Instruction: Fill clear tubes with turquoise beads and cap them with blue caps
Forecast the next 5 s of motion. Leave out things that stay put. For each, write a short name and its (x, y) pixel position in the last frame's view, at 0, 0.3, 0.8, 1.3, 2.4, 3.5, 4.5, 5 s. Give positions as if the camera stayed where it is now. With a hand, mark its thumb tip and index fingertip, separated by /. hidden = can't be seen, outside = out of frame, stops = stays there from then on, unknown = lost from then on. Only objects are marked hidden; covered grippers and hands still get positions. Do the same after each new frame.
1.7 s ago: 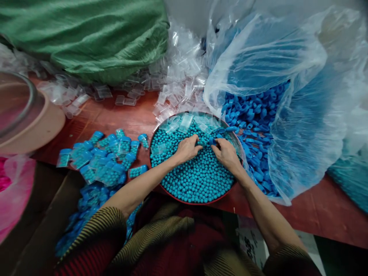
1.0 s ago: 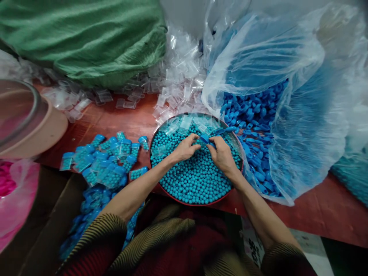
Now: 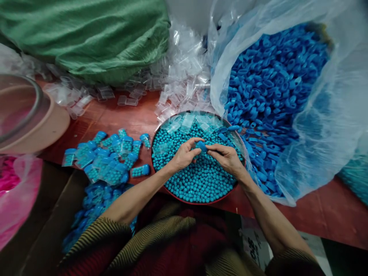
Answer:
clear bead tube: (198, 151) (198, 154) (201, 148) (202, 153) (98, 135) stops
blue cap: (201, 146) (200, 149) (204, 142) (203, 147) (107, 133) stops
left hand: (203, 150)/(204, 141) (203, 153)/(203, 145) (205, 149)/(206, 134) (209, 150)/(208, 145) (184, 155)/(182, 154) (197, 173)/(194, 168) (201, 136)/(205, 131) (181, 160)/(185, 150)
right hand: (207, 152)/(202, 150) (209, 154)/(205, 150) (197, 157)/(201, 133) (195, 158)/(203, 137) (189, 154)/(188, 154) (201, 167)/(204, 171) (208, 141)/(205, 139) (208, 161)/(206, 160)

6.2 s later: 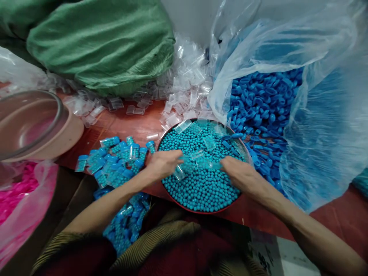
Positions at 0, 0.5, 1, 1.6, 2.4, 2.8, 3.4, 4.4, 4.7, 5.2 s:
left hand: (181, 162)/(180, 160) (178, 158)/(181, 148) (180, 174)/(182, 168) (187, 175)/(193, 174) (194, 169)/(198, 155) (191, 166)/(196, 159) (196, 175)/(200, 170) (194, 174)/(200, 156) (192, 171)/(199, 151) (188, 174)/(195, 164)
right hand: (224, 168)/(222, 174) (208, 156)/(205, 151) (192, 166)/(189, 161) (212, 170)/(208, 159) (213, 175)/(211, 169) (214, 169)/(213, 163) (210, 157)/(211, 151) (203, 159)/(197, 156) (210, 145)/(209, 140) (204, 148)/(202, 149)

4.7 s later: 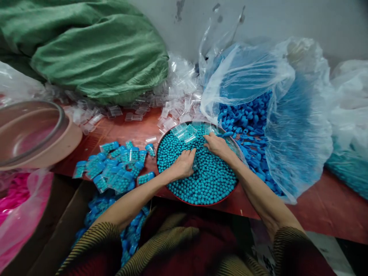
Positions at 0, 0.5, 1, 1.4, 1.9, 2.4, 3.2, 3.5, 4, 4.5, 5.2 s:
left hand: (190, 169)/(196, 150) (187, 172)/(193, 162) (191, 159)/(193, 148) (183, 169)/(187, 152) (188, 173)/(193, 160) (192, 171)/(198, 149) (192, 168)/(192, 149) (177, 171)/(180, 154) (183, 169)/(181, 150) (193, 163)/(187, 146) (198, 165)/(190, 142)
right hand: (206, 144)/(204, 140) (200, 146)/(198, 147) (200, 150)/(194, 149) (192, 160)/(187, 156) (195, 156)/(193, 157) (194, 147)/(190, 140) (193, 150)/(191, 141) (191, 184)/(184, 169) (201, 138)/(198, 137) (200, 132)/(193, 139) (190, 149)/(188, 140)

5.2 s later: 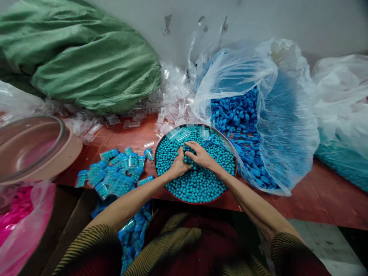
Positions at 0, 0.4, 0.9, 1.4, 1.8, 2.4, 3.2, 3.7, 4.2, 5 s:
clear bead tube: hidden hidden (188, 161) (186, 162) (190, 162) (190, 165) (192, 166) (191, 170) (185, 180) (159, 177)
blue cap: hidden hidden hidden hidden (194, 157) (193, 161) (193, 159) (190, 163) (183, 172) (159, 170)
left hand: (196, 166)/(186, 144) (190, 168)/(187, 160) (190, 164)/(188, 163) (192, 162)/(191, 159) (196, 166)/(195, 156) (197, 166)/(195, 160) (196, 165)/(196, 154) (196, 169)/(195, 159) (188, 172)/(188, 173) (174, 161)/(174, 156)
right hand: (186, 151)/(184, 143) (208, 145)/(205, 146) (204, 155)/(203, 152) (206, 155)/(205, 151) (196, 160)/(191, 155) (197, 166)/(192, 166) (187, 178)/(191, 153) (186, 178)/(189, 158) (180, 192)/(180, 168) (208, 152)/(208, 149)

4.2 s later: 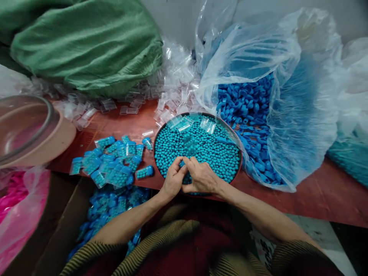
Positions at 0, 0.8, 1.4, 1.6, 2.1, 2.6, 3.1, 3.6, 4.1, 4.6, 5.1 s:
clear bead tube: (185, 172) (157, 169) (136, 166) stops
blue cap: (183, 163) (157, 161) (137, 159) stops
clear bead tube: hidden hidden (193, 149) (193, 151) (192, 150) (193, 153) (194, 156) (194, 157) (190, 157) (193, 161) (194, 164)
blue cap: hidden hidden hidden hidden (195, 147) (196, 149) (196, 152) (195, 153) (191, 153) (192, 153) (194, 157)
left hand: (189, 164)/(189, 165) (174, 152)/(174, 146) (196, 155)/(194, 148) (195, 154)/(193, 151) (195, 152)/(196, 146) (198, 154)/(198, 144) (199, 161)/(195, 145) (197, 161)/(197, 146) (195, 158)/(191, 149) (196, 159)/(195, 146) (198, 159)/(197, 155)
right hand: (179, 184)/(180, 160) (211, 144)/(210, 140) (204, 149)/(202, 143) (203, 155)/(201, 153) (198, 147)/(193, 144) (201, 151)/(195, 149) (199, 151)/(201, 155) (199, 156)/(198, 155) (201, 154)/(196, 147) (186, 174)/(191, 146) (185, 172)/(192, 149)

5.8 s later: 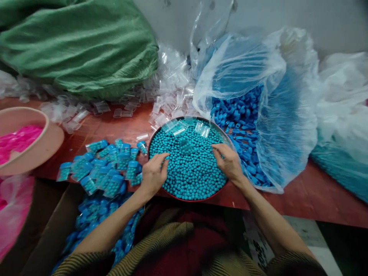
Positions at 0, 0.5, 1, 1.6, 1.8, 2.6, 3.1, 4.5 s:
handful of blue caps: hidden (236, 139) (227, 130) (209, 139) (205, 140) (203, 144) stops
clear bead tube: hidden (186, 149) (187, 149) (189, 149) (190, 151) (193, 152) (187, 156) (189, 155)
left hand: (166, 159)/(168, 154) (184, 154)/(184, 144) (188, 152)/(185, 145) (191, 154)/(190, 147) (192, 154)/(192, 149) (195, 156)/(193, 158) (191, 156)/(190, 153) (191, 159)/(190, 156)
right hand: (214, 150)/(208, 146) (229, 141)/(233, 133) (223, 131)/(221, 126) (209, 143)/(209, 140) (203, 147)/(200, 145) (199, 154)/(198, 154) (209, 156)/(211, 153) (196, 154)/(198, 149)

